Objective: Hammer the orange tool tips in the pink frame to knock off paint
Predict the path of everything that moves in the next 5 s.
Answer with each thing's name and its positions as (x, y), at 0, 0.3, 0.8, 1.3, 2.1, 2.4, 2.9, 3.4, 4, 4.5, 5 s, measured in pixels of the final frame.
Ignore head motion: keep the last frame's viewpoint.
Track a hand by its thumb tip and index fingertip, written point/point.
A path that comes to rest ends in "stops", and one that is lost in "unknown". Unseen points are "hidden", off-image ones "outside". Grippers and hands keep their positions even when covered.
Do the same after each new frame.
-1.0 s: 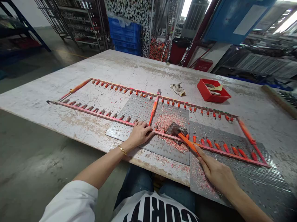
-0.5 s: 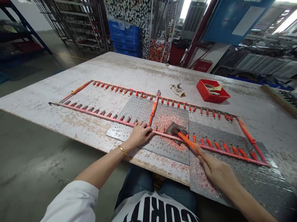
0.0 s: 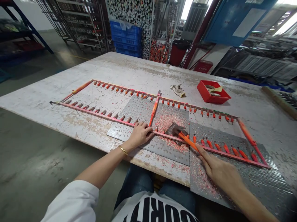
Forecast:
claw hammer with orange handle: (187, 140) (200, 129) (199, 130) (194, 134) (187, 143) (205, 131) (197, 132) (193, 135) (208, 127) (202, 128) (196, 130)
left hand: (154, 133)/(151, 131) (154, 133)/(151, 132) (154, 133)/(152, 132) (154, 133)/(152, 131) (154, 134)/(152, 132) (154, 134)/(152, 132) (154, 134)/(152, 132) (174, 137)/(172, 136) (173, 138)/(172, 136) (174, 137)/(172, 137) (172, 132)/(171, 134)
right hand: (207, 157)/(203, 143) (220, 155)/(216, 139) (219, 155)/(215, 139) (216, 158)/(211, 143) (203, 161)/(198, 147) (219, 158)/(221, 143) (213, 156)/(212, 141) (210, 154)/(205, 140) (217, 151)/(220, 136) (214, 151)/(215, 137) (209, 151)/(210, 137)

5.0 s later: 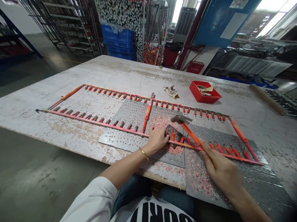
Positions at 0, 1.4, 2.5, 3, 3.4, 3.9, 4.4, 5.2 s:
claw hammer with orange handle: (189, 132) (180, 137) (186, 136) (186, 137) (184, 138) (183, 139) (184, 139) (191, 128)
right hand: (203, 152)/(203, 138) (194, 151)/(188, 140) (201, 151)/(195, 139) (201, 151)/(195, 140) (198, 152)/(191, 142) (198, 152)/(191, 142) (198, 152)/(191, 142) (203, 147)/(198, 135)

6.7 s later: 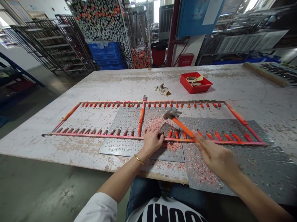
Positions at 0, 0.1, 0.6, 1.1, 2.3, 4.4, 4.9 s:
claw hammer with orange handle: (183, 127) (177, 138) (178, 138) (178, 138) (181, 140) (190, 146) (189, 145)
left hand: (162, 135)/(160, 137) (161, 135)/(160, 137) (160, 135)/(159, 138) (162, 138)/(162, 139) (154, 142)/(156, 141) unknown
right hand: (197, 145)/(192, 132) (195, 149)/(186, 138) (195, 150)/(187, 137) (195, 151)/(189, 138) (197, 152)/(188, 141) (200, 162)/(200, 154) unknown

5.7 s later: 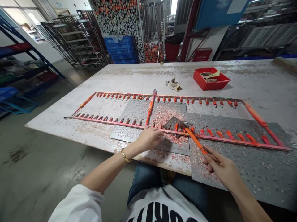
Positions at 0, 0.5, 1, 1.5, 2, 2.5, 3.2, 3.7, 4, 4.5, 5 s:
claw hammer with orange handle: (194, 139) (197, 131) (207, 120) (210, 119) (207, 120) (205, 120) (198, 129) (198, 128) (199, 124) (197, 130) (193, 135)
left hand: (163, 139)/(163, 138) (172, 129)/(171, 131) (177, 130)/(175, 133) (178, 131)/(175, 133) stops
right hand: (205, 154)/(203, 146) (209, 151)/(205, 139) (219, 148)/(214, 130) (220, 146)/(216, 129) (221, 146)/(217, 130) (220, 145)/(216, 129) (218, 148)/(209, 132) (220, 148)/(209, 132) (219, 147)/(210, 131) (218, 149)/(209, 133) (220, 153)/(207, 136)

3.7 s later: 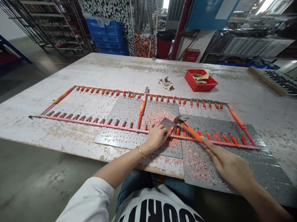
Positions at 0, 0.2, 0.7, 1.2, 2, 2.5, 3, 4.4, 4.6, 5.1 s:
claw hammer with orange handle: (192, 132) (193, 128) (191, 133) (187, 138) (204, 128) (209, 128) (209, 131) (197, 134) (192, 139) (186, 141)
right hand: (211, 151)/(203, 137) (211, 151)/(205, 137) (210, 152)/(203, 137) (211, 156)/(201, 141) (220, 155)/(219, 141) (222, 156)/(223, 143) (219, 158)/(221, 145) (213, 158)/(211, 144) (208, 159)/(203, 147) (206, 159)/(201, 146)

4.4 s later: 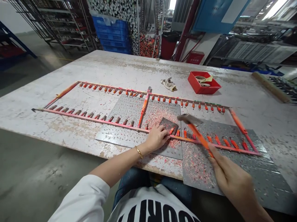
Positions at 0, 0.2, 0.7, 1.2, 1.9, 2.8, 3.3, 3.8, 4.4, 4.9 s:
claw hammer with orange handle: (198, 135) (193, 140) (187, 142) (187, 143) (198, 135) (189, 137) (190, 137) (190, 137) (207, 134) (198, 140)
right hand: (213, 160)/(212, 146) (208, 161)/(205, 148) (206, 160)/(202, 147) (205, 161)/(199, 147) (212, 159)/(212, 144) (205, 154)/(200, 140) (205, 157)/(201, 142) (206, 159)/(201, 144) (219, 162)/(221, 146) (212, 163)/(211, 148)

